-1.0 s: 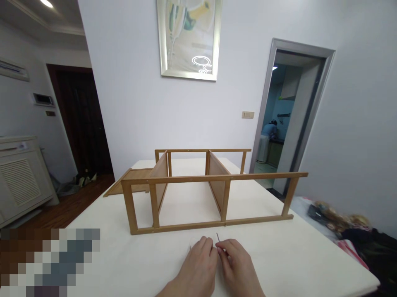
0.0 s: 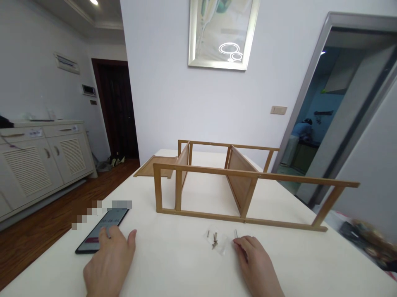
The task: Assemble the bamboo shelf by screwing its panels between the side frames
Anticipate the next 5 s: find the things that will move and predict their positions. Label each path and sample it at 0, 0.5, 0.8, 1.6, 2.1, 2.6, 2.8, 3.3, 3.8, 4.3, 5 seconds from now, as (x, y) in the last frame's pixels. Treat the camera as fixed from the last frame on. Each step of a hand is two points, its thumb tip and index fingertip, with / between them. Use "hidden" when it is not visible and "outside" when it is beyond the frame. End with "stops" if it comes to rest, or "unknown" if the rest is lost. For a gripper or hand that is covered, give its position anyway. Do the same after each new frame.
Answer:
metal hex key: (236, 234) (236, 234) (237, 230) (250, 232) (256, 226) (255, 210) (250, 211) (253, 208) (258, 206) (258, 230) (255, 228)
right hand: (237, 242)/(232, 244) (237, 242)/(233, 243) (241, 239)/(235, 238) (259, 239)/(250, 243) (262, 230)/(255, 228) (256, 218)/(252, 219) (254, 218)/(250, 219) (258, 218)/(253, 220) (262, 216)/(256, 216) (266, 241)/(260, 239) (260, 236)/(254, 233)

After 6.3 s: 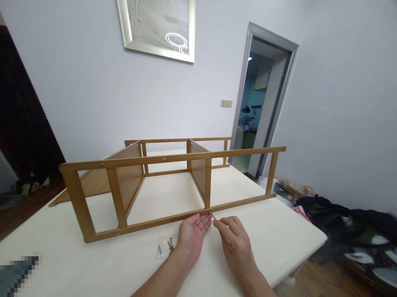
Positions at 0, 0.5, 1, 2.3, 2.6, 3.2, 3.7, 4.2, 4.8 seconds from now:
right hand: (221, 225)/(211, 221) (219, 225)/(212, 226) (217, 227)/(211, 224) (222, 228)/(210, 220) (222, 227)/(212, 219) (218, 226)/(217, 228) (219, 225)/(219, 227) (219, 226)/(214, 222) (221, 230)/(213, 223)

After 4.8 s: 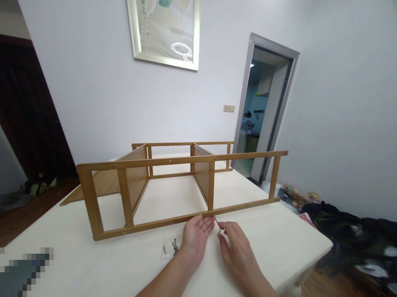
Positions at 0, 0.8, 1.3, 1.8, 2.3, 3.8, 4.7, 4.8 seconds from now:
right hand: (224, 233)/(217, 224) (219, 227)/(218, 228) (223, 220)/(221, 230) (223, 228)/(221, 225) (222, 229)/(220, 226) (221, 228)/(222, 237) stops

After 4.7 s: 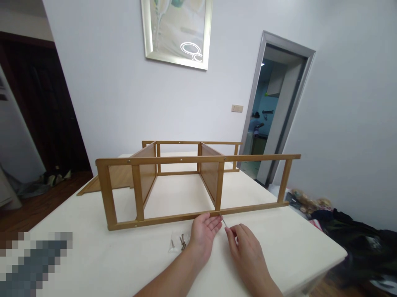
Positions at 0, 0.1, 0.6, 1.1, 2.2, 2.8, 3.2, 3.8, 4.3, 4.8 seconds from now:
partly assembled bamboo shelf: (205, 170) (205, 170) (204, 170) (206, 170) (206, 171) (206, 172) (206, 172) (207, 175) (206, 176) (206, 179)
left hand: (210, 213)/(212, 213) (210, 213)/(213, 213) (210, 212)/(212, 212) (210, 213)/(212, 213) (210, 213)/(212, 213) (211, 214)/(212, 214) (211, 214)/(212, 215) (212, 215)/(213, 215) (213, 218)/(215, 218) (220, 220)/(218, 221)
right hand: (229, 228)/(230, 237) (229, 228)/(230, 237) (225, 224)/(227, 239) (225, 225)/(223, 232) (228, 230)/(225, 229) (228, 230)/(225, 234) (228, 230)/(226, 234) (227, 231)/(222, 234) (227, 234)/(223, 241) (226, 235)/(222, 242)

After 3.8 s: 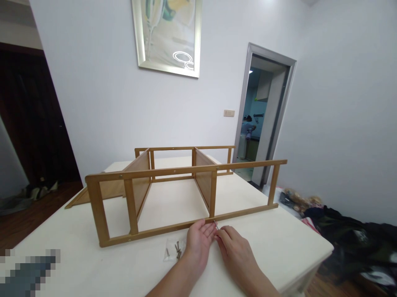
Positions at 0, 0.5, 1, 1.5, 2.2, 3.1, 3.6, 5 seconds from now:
metal hex key: (216, 227) (216, 229) (216, 231) (219, 234) (222, 226) (221, 210) (220, 209) (219, 189)
left hand: (206, 219)/(207, 219) (208, 222)/(209, 222) (214, 224)/(212, 225) (208, 225)/(211, 226) (210, 226)/(210, 227) (219, 211)/(224, 210) (216, 209)/(223, 208) (219, 189)/(223, 187)
right hand: (221, 234)/(217, 237) (222, 238)/(217, 244) (220, 238)/(217, 246) (225, 244)/(220, 252) (228, 236)/(222, 236) (224, 212)/(224, 215) (226, 205)/(222, 205) (216, 210)/(214, 209)

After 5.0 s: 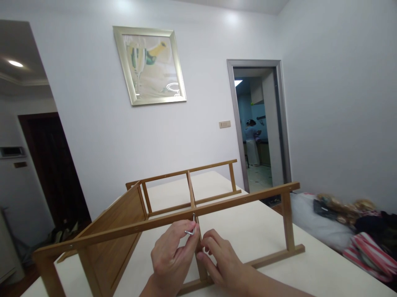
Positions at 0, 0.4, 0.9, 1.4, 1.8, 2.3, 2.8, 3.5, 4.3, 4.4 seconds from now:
left hand: (194, 228)/(196, 226) (193, 228)/(195, 225) (193, 227)/(195, 227) (195, 226)/(196, 225) (196, 225)/(198, 223) (194, 227)/(196, 227) (193, 226)/(197, 225) (195, 234)/(197, 234) (198, 230)/(199, 238) (198, 231)/(199, 238)
right hand: (203, 253)/(201, 252) (204, 253)/(201, 253) (203, 252)/(204, 257) (203, 252)/(203, 256) (204, 250)/(204, 255) (207, 220)/(204, 217) (210, 212)/(202, 211) (210, 212)/(203, 213) stops

